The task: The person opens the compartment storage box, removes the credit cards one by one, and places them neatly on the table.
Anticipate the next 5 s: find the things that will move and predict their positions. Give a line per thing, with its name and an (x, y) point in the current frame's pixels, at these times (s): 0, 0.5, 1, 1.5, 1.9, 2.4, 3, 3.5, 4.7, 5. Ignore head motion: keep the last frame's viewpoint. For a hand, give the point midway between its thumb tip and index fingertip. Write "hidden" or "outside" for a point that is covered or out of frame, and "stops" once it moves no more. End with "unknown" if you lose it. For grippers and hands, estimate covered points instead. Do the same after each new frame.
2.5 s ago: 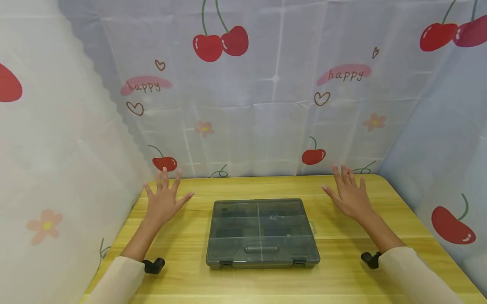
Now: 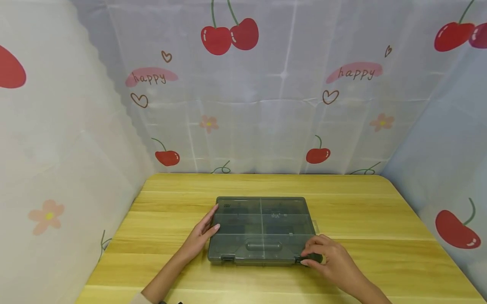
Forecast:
right hand: (303, 261) (304, 263) (304, 269) (303, 274) (289, 267) (259, 260) (237, 260) (233, 260) (232, 262) (232, 269)

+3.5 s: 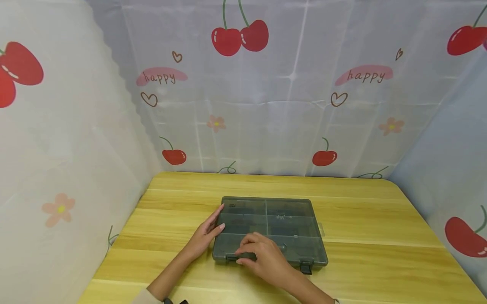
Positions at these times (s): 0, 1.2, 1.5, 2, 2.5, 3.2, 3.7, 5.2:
left hand: (225, 215) (225, 215) (225, 215) (226, 215) (225, 215) (226, 216) (213, 226) (217, 246)
right hand: (238, 260) (237, 262) (237, 268) (237, 270) (237, 270) (250, 259) (291, 248) (325, 258)

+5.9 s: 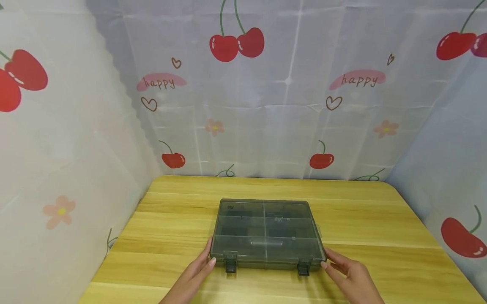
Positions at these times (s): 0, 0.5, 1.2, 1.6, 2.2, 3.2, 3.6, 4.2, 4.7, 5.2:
left hand: (215, 245) (217, 244) (216, 242) (215, 238) (215, 237) (215, 205) (214, 193) (218, 185) (220, 186) (222, 192)
right hand: (324, 256) (326, 255) (330, 253) (331, 249) (332, 239) (333, 209) (330, 197) (326, 186) (321, 186) (314, 194)

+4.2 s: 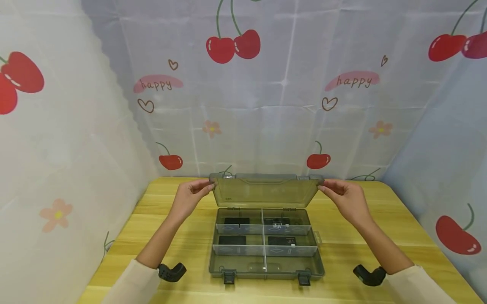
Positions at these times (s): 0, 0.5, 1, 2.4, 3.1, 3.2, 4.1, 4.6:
left hand: (216, 186) (218, 187) (220, 193) (222, 192) (221, 199) (221, 200) stops
right hand: (323, 186) (318, 186) (311, 193) (306, 192) (303, 197) (303, 198) (302, 203) (302, 202)

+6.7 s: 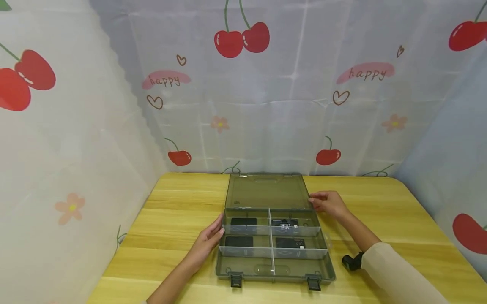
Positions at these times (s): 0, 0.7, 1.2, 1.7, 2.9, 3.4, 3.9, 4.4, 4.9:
right hand: (312, 198) (311, 199) (307, 206) (303, 209) (301, 212) (298, 213) stops

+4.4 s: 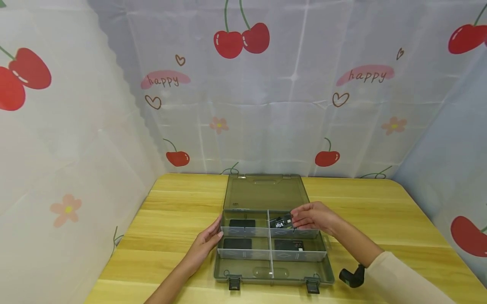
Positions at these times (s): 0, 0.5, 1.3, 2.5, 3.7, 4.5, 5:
black VIP card: (281, 223) (281, 222) (281, 222) (293, 216) (309, 207) (323, 202) (332, 201)
right hand: (295, 214) (293, 214) (291, 217) (307, 209) (324, 201) (338, 198) (346, 198)

